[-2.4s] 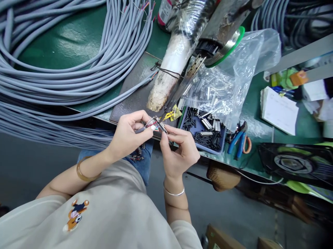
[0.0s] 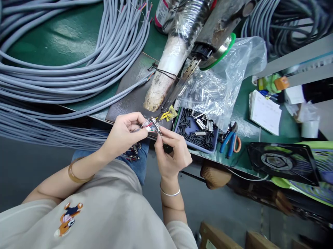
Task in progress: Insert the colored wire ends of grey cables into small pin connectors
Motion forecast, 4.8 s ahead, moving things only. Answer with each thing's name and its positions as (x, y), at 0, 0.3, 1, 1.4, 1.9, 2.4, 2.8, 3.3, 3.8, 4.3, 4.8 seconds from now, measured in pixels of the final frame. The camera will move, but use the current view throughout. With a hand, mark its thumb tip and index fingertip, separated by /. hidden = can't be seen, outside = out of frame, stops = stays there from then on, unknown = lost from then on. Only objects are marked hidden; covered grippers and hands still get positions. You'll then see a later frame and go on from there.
grey cable with metal pin connector: (147, 124) (149, 121) (147, 122) (147, 129) (143, 136) (138, 135) (145, 135) (147, 124) stops
left hand: (152, 132)/(145, 131) (152, 128)/(146, 127) (152, 129)/(147, 127) (150, 135)/(150, 127) (142, 142)/(138, 141) (136, 142)/(131, 139) (151, 145)/(141, 139) (151, 128)/(146, 130) stops
right hand: (158, 136)/(159, 140) (158, 133)/(158, 136) (155, 134)/(155, 137) (157, 135)/(158, 140) (156, 140)/(156, 143) (175, 163)/(172, 160) (155, 141)/(155, 142) (157, 136)/(156, 140) (158, 132)/(158, 135) (158, 133)/(159, 138) (157, 130)/(158, 133)

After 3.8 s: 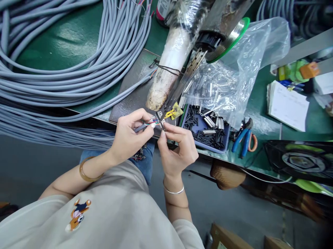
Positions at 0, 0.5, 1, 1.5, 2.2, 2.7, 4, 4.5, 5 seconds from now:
grey cable with metal pin connector: (151, 122) (151, 123) (152, 123) (152, 122) (151, 125) (143, 134) (151, 122) stops
thin silver solder wire: hidden hidden hidden hidden hidden (185, 132) (173, 119) hidden hidden
left hand: (154, 126)/(150, 128) (154, 127)/(151, 128) (155, 127)/(152, 129) (153, 126)/(151, 129) (152, 131)/(150, 127) (148, 142)/(146, 136) (152, 127)/(150, 128) (153, 127)/(149, 128) (154, 125)/(151, 127)
right hand: (162, 132)/(162, 135) (162, 133)/(162, 138) (161, 130)/(162, 133) (161, 129)/(162, 134) (161, 133)/(161, 137) (193, 152)/(202, 149) (162, 133)/(163, 135) (161, 132)/(162, 136) (160, 129)/(161, 131)

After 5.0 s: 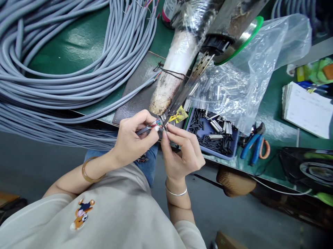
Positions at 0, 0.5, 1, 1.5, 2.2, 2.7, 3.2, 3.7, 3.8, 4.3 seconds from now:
grey cable with metal pin connector: (155, 124) (154, 125) (157, 140) (152, 146) (147, 138) (144, 141) (146, 138) (152, 140) (153, 140) (152, 137)
thin silver solder wire: hidden hidden (177, 124) (176, 126) (195, 138) (171, 128) (175, 130) (179, 131) (179, 131) (177, 126)
left hand: (157, 129)/(153, 131) (157, 130)/(150, 132) (160, 140)/(153, 141) (155, 148)/(147, 144) (148, 143)/(145, 141) (138, 144)/(139, 144) (147, 145)/(139, 140) (158, 150)/(148, 145) (157, 150)/(149, 145) (157, 144)/(147, 141)
right hand: (163, 133)/(164, 136) (163, 134)/(164, 137) (163, 148)/(166, 151) (167, 142)/(170, 146) (208, 161)/(214, 156) (154, 150)/(156, 154) (156, 147)/(157, 151) (154, 152)/(155, 155) (158, 150)/(157, 153) (162, 147)/(163, 149)

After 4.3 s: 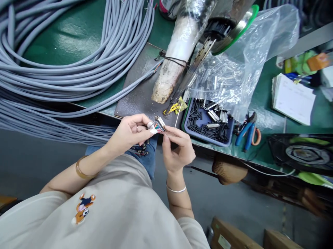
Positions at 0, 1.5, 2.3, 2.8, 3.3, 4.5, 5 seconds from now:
grey cable with metal pin connector: (155, 127) (156, 118) (156, 116) (158, 132) (155, 136) (153, 132) (154, 131)
thin silver solder wire: (178, 116) hidden hidden (183, 110) (180, 114) (178, 120) (178, 121)
left hand: (160, 132)/(150, 130) (160, 120)/(156, 123) (157, 120)/(158, 124) (160, 135)/(159, 137) (159, 132)/(151, 131) (158, 137)/(154, 135) (156, 136)/(151, 130)
right hand: (164, 136)/(166, 138) (167, 127)/(170, 128) (165, 124)/(166, 126) (171, 127)/(173, 130) (165, 133)/(168, 139) (162, 139)/(163, 143) (163, 139)/(164, 142)

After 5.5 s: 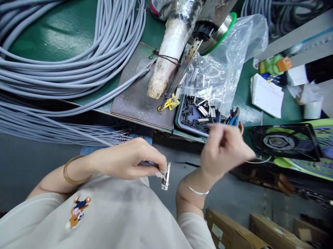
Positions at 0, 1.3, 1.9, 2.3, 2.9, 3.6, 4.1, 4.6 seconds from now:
grey cable with metal pin connector: (159, 171) (156, 127) (154, 130) (153, 136) (152, 123) (151, 114) (152, 110) (153, 109)
left hand: (162, 169)/(163, 177) (154, 131)/(157, 133) (156, 135)/(156, 131) (155, 139)/(152, 138) (155, 129)/(149, 128) (153, 118)/(151, 119) (155, 113)/(149, 115) (158, 111)/(150, 114)

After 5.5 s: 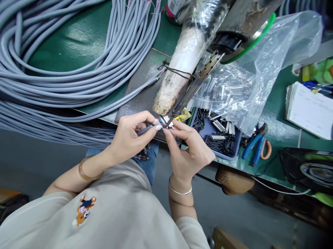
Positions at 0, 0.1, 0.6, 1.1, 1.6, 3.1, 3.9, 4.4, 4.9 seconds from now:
grey cable with metal pin connector: (158, 124) (157, 124) (156, 126) (156, 130) (157, 124) (157, 130) (150, 154) (127, 162) (127, 162)
grey cable with colored wire ends: (137, 91) (137, 91) (137, 91) (137, 91) (137, 91) (137, 91) (137, 91) (137, 91) (131, 75)
thin silver solder wire: hidden hidden hidden (195, 129) (183, 117) (182, 124) (178, 131) (216, 175) (188, 149)
left hand: (162, 127)/(156, 129) (162, 127)/(156, 129) (161, 130)/(155, 133) (157, 134)/(154, 136) (161, 129)/(156, 127) (158, 134)/(158, 134) (157, 150)/(154, 154) (143, 126)/(144, 128) (128, 82)/(124, 86)
right hand: (165, 131)/(167, 132) (165, 131)/(167, 134) (166, 135)/(166, 138) (199, 152)/(205, 149) (168, 134)/(169, 133) (167, 138)/(169, 140) (167, 146)/(169, 148) unknown

